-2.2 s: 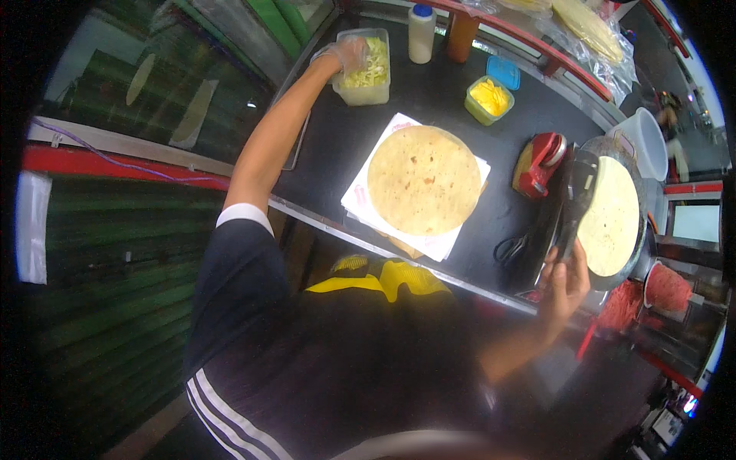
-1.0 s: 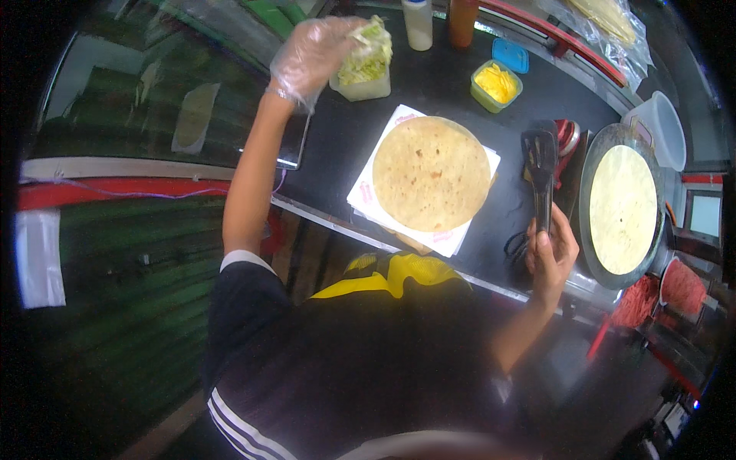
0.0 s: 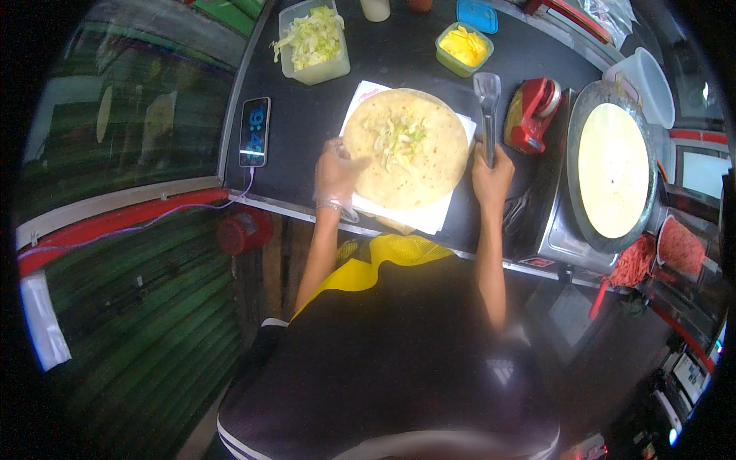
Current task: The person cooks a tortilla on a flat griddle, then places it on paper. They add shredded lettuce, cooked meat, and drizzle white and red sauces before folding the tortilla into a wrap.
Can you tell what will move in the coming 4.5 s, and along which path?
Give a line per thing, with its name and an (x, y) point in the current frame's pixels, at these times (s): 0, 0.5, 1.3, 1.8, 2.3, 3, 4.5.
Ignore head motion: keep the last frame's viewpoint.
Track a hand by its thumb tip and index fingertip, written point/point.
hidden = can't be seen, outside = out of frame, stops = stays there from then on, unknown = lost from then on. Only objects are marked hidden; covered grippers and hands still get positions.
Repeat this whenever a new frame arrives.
metal tongs: (488, 117) (494, 117) (469, 110) (472, 99) (476, 101) (481, 100) (497, 131)
browned tortilla: (405, 149) (392, 174) (398, 168) (400, 171) (400, 171) (403, 171) (399, 158)
left hand: (365, 156)/(349, 143) (359, 199)/(358, 187) (338, 181)/(324, 167) (344, 167)/(327, 166) (346, 164)/(326, 165) (356, 177)/(347, 184) (324, 135)/(320, 131)
right hand: (480, 144)/(481, 140) (483, 143)/(482, 138) (475, 143)/(475, 119) (468, 128)/(478, 131) (468, 128)/(475, 126) (469, 129)/(476, 128) (480, 162)/(484, 162)

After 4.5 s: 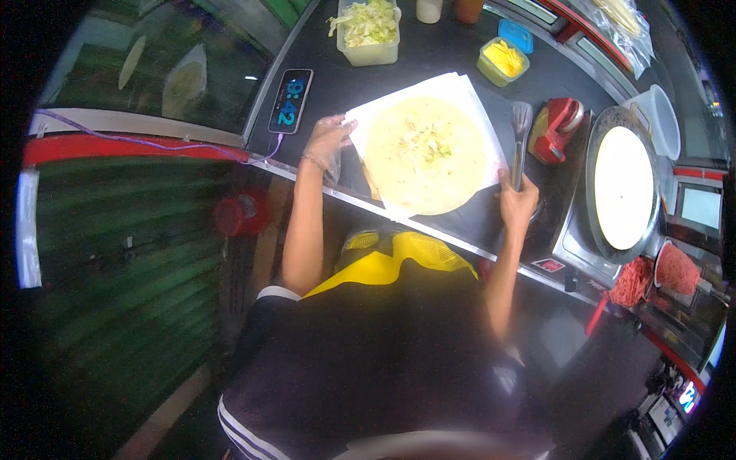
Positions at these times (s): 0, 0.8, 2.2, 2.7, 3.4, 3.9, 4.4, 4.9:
metal tongs: (520, 143) (520, 146) (503, 167) (492, 169) (483, 176) (481, 179) (648, 273) (665, 180)
pale tortilla: (623, 187) (623, 187) (623, 187) (623, 187) (623, 187) (623, 187) (623, 187) (651, 173)
handful of shredded lettuce: (425, 145) (425, 145) (425, 145) (449, 135) (440, 142) (443, 140) (476, 159) (476, 159)
left hand: (354, 122)/(350, 119) (371, 124)/(365, 120) (431, 123)/(424, 107) (440, 143)/(443, 109) (418, 161)/(421, 121) (416, 162)/(419, 123) (471, 171)/(488, 133) (629, 180)/(635, 167)
right hand: (501, 169)/(504, 171) (510, 175)/(516, 174) (495, 189)/(508, 184) (487, 195)/(503, 176) (496, 206)/(503, 180) (491, 209)/(500, 183) (642, 300)/(641, 291) (667, 219)/(662, 208)

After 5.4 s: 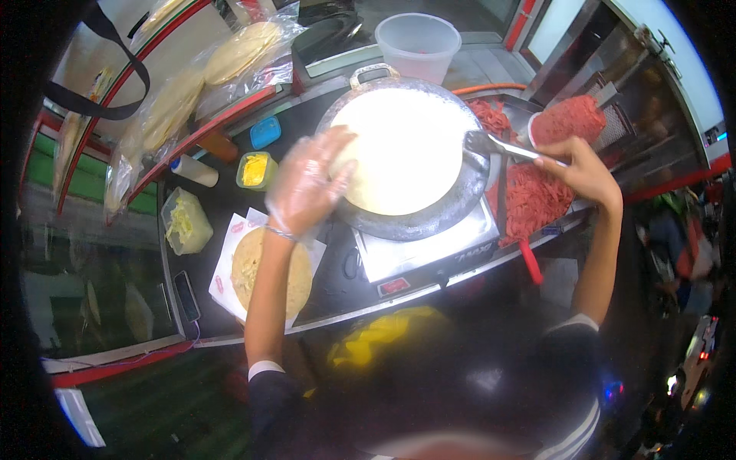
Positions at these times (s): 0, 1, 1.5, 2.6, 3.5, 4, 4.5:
metal tongs: (508, 149) (472, 166) (495, 137) (517, 132) (289, 276) (299, 278) (310, 275)
bunch of red meat strips: hidden hidden (484, 116) (500, 98) (272, 285) stops
left hand: (351, 162)/(349, 138) (366, 179)/(366, 156) (312, 173)/(314, 154) (222, 266)/(222, 254) (277, 298)/(266, 281) (292, 291)/(283, 273) (284, 291)/(277, 285)
right hand: (535, 158)/(532, 151) (497, 178)/(491, 152) (505, 153)/(503, 166) (530, 154)/(534, 143) (313, 273)/(305, 259) (327, 279)/(316, 263) (339, 283)/(333, 264)

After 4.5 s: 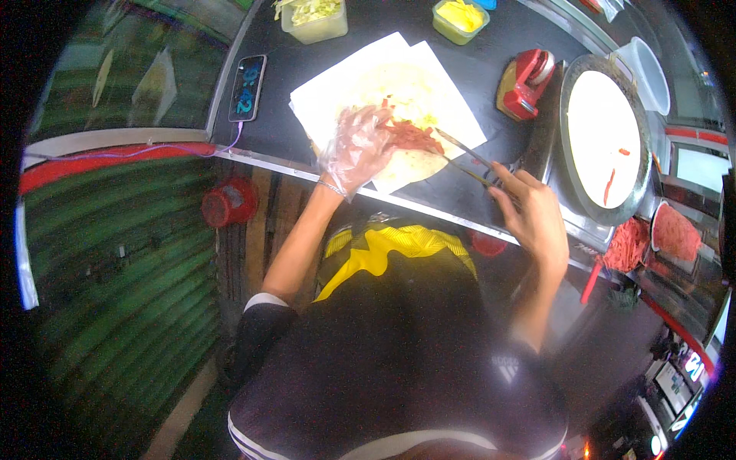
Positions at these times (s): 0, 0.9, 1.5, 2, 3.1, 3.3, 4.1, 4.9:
metal tongs: (466, 160) (457, 157) (606, 226) (626, 213) (458, 166) (582, 200) (584, 185) (526, 151)
left hand: (391, 148)/(385, 137) (365, 151)/(360, 133) (339, 127)/(341, 116) (329, 127)/(331, 116) (384, 161)/(377, 139) (388, 153)/(385, 142) (467, 162)/(462, 164) (474, 167)/(478, 163)
right hand: (498, 192)/(499, 169) (479, 190)/(482, 164) (601, 253)/(611, 244) (619, 237)/(625, 228) (477, 201)/(485, 174) (572, 241)/(590, 223) (590, 240)/(596, 221) (546, 192)/(555, 164)

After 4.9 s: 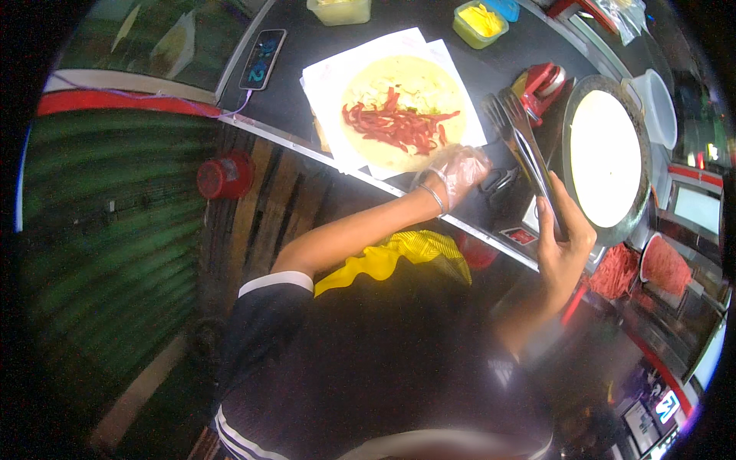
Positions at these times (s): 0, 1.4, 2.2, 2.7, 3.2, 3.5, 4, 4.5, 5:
metal tongs: (526, 155) (631, 270) (624, 227) (655, 248) (438, 149) (444, 161) (609, 212) (640, 156) (649, 203)
pale tortilla: (605, 159) (605, 159) (605, 159) (605, 159) (605, 159) (605, 159) (605, 159) (611, 156) (623, 185)
left hand: (472, 169)/(477, 166) (432, 152)/(426, 146) (367, 95)/(356, 94) (353, 105)/(344, 101) (358, 138)/(354, 116) (362, 139)/(354, 115) (340, 143)/(333, 111) (580, 146)/(609, 130) (619, 106)/(632, 95)
right hand: (540, 198)/(552, 172) (624, 287)/(625, 284) (618, 239)/(618, 238) (640, 272)/(649, 261) (457, 183)/(462, 159) (460, 194)/(467, 167) (599, 261)/(604, 248) (650, 197)/(643, 186) (647, 247)/(658, 229)

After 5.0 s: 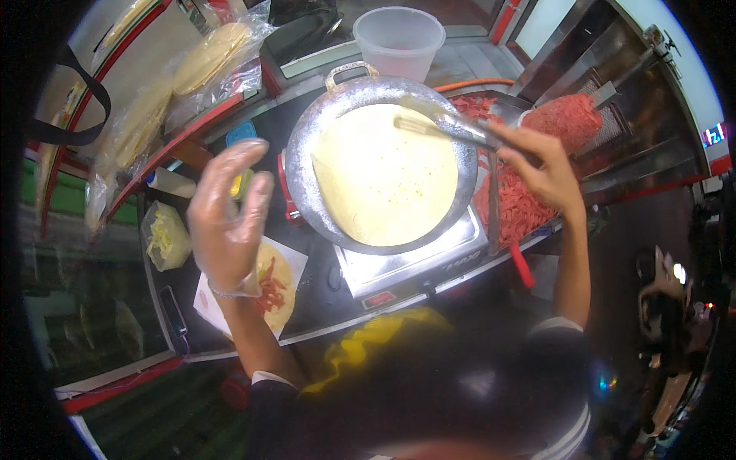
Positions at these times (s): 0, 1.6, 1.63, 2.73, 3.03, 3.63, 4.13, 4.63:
metal tongs: (451, 129) (522, 179) (511, 177) hidden hidden hidden hidden hidden
pale tortilla: (386, 174) (374, 159) stops
white sauce squeeze bottle: (171, 183) (171, 183) (171, 183) hidden (283, 254) (301, 239) (290, 223) (284, 243)
left hand: (260, 178)/(257, 152) (308, 200)/(302, 185) (277, 204)/(272, 191) (206, 318)/(197, 312) (210, 329)/(202, 323) (218, 326)/(211, 320) stops
right hand: (500, 158)/(491, 128) (527, 192)/(527, 174) (521, 194)/(521, 175) (221, 257)/(227, 211) (247, 305)/(232, 267) (265, 260)/(278, 240) (245, 254)/(258, 225) (227, 274)/(224, 239)

